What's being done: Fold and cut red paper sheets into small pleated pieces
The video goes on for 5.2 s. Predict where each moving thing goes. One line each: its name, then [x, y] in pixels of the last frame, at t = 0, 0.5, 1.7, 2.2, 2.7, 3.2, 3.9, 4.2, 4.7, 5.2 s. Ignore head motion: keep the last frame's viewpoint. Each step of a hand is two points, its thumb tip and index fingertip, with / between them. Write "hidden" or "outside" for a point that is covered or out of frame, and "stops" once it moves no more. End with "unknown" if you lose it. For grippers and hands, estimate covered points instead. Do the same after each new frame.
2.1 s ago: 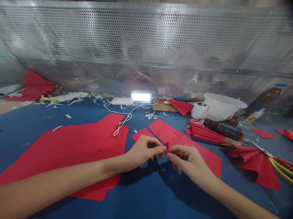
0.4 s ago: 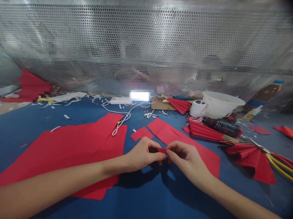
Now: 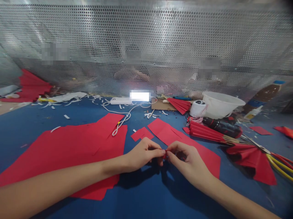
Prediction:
right hand: [166, 152]/[166, 157] [166, 151]/[166, 156] [169, 157]/[165, 159] [165, 153]/[166, 160] [167, 151]/[165, 160] [165, 154]/[166, 161] [165, 154]/[167, 160] [165, 154]/[165, 159] [166, 153]/[165, 159] [165, 155]/[167, 161]

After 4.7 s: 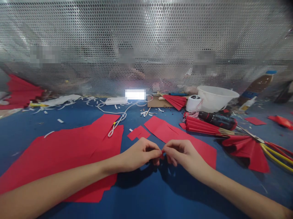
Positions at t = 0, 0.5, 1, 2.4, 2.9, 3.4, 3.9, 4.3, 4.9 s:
small folded red paper piece: [162, 156] [162, 156] [159, 152] [159, 158] [160, 158] [161, 150] [160, 151] [161, 156] [161, 156]
left hand: [162, 153]/[161, 164] [163, 155]/[161, 165] [161, 157]/[158, 163] [161, 154]/[159, 159] [162, 154]/[160, 161] [165, 153]/[163, 155] [163, 155]/[160, 161] [162, 162]/[162, 166] [162, 161]/[160, 165]
right hand: [163, 150]/[162, 156] [162, 153]/[164, 158] [162, 149]/[161, 157] [161, 156]/[163, 160] [162, 153]/[162, 160] [163, 151]/[166, 156] [165, 153]/[165, 159] [167, 162]/[169, 165] [166, 160]/[165, 167]

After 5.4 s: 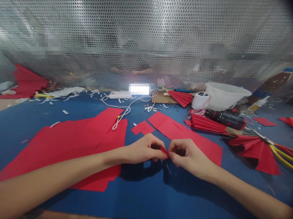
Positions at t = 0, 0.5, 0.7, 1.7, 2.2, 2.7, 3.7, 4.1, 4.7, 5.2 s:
small folded red paper piece: [165, 152] [164, 147] [165, 150] [163, 146] [164, 149] [166, 149] [165, 147] [164, 143] [164, 141] [165, 141]
left hand: [167, 158]/[165, 161] [165, 153]/[162, 158] [166, 155]/[163, 160] [165, 152]/[164, 157] [164, 147]/[162, 156] [166, 147]/[165, 154] [166, 146]/[162, 154] [166, 147]/[164, 153] [165, 144]/[162, 151] [168, 142]/[163, 150]
right hand: [170, 156]/[170, 160] [167, 152]/[169, 158] [166, 154]/[172, 160] [168, 150]/[170, 157] [168, 149]/[166, 151] [169, 151]/[166, 152] [166, 145]/[167, 152] [166, 143]/[166, 150] [165, 143]/[165, 150] [166, 141]/[165, 148]

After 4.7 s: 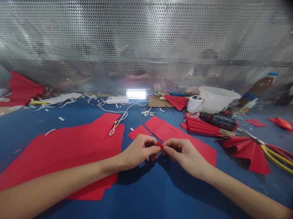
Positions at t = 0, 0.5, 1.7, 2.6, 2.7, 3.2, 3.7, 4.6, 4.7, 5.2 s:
small folded red paper piece: [160, 145] [161, 145] [160, 145] [160, 151] [161, 150] [162, 153] [161, 155] [162, 162] stops
left hand: [161, 149]/[158, 155] [164, 146]/[160, 154] [164, 148]/[160, 153] [160, 154]/[159, 157] [161, 154]/[159, 157] [162, 154]/[161, 159] [161, 153]/[160, 158] [161, 161]/[161, 167] stops
right hand: [162, 147]/[161, 154] [163, 146]/[161, 152] [162, 148]/[163, 155] [164, 153]/[160, 149] [164, 152]/[160, 148] [165, 152]/[162, 151] [166, 153]/[161, 155] [165, 158]/[165, 165] stops

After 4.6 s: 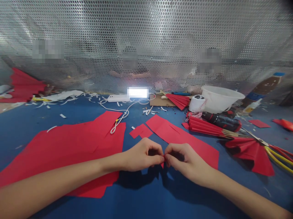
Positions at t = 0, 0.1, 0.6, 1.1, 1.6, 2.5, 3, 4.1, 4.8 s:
small folded red paper piece: [163, 161] [163, 161] [165, 162] [164, 161] [164, 162] [164, 152] [163, 154] [163, 154] [163, 156]
left hand: [162, 160]/[162, 166] [162, 160]/[162, 166] [163, 162]/[163, 167] [164, 160]/[162, 165] [164, 160]/[163, 165] [163, 150]/[161, 155] [163, 151]/[161, 157] [164, 159]/[163, 160] [159, 161]/[163, 163]
right hand: [166, 157]/[167, 164] [166, 157]/[167, 164] [168, 156]/[168, 165] [166, 156]/[170, 162] [167, 158]/[170, 163] [166, 151]/[168, 157] [167, 157]/[164, 157] [166, 159]/[167, 159] [167, 161]/[164, 148]

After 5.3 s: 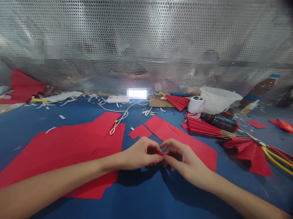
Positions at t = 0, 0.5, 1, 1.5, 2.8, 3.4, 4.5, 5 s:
right hand: [164, 157]/[161, 152] [164, 157]/[164, 163] [165, 158]/[164, 162] [165, 158]/[164, 166] [165, 158]/[168, 167] [166, 156]/[168, 163] [165, 152]/[168, 158] [166, 154]/[169, 160]

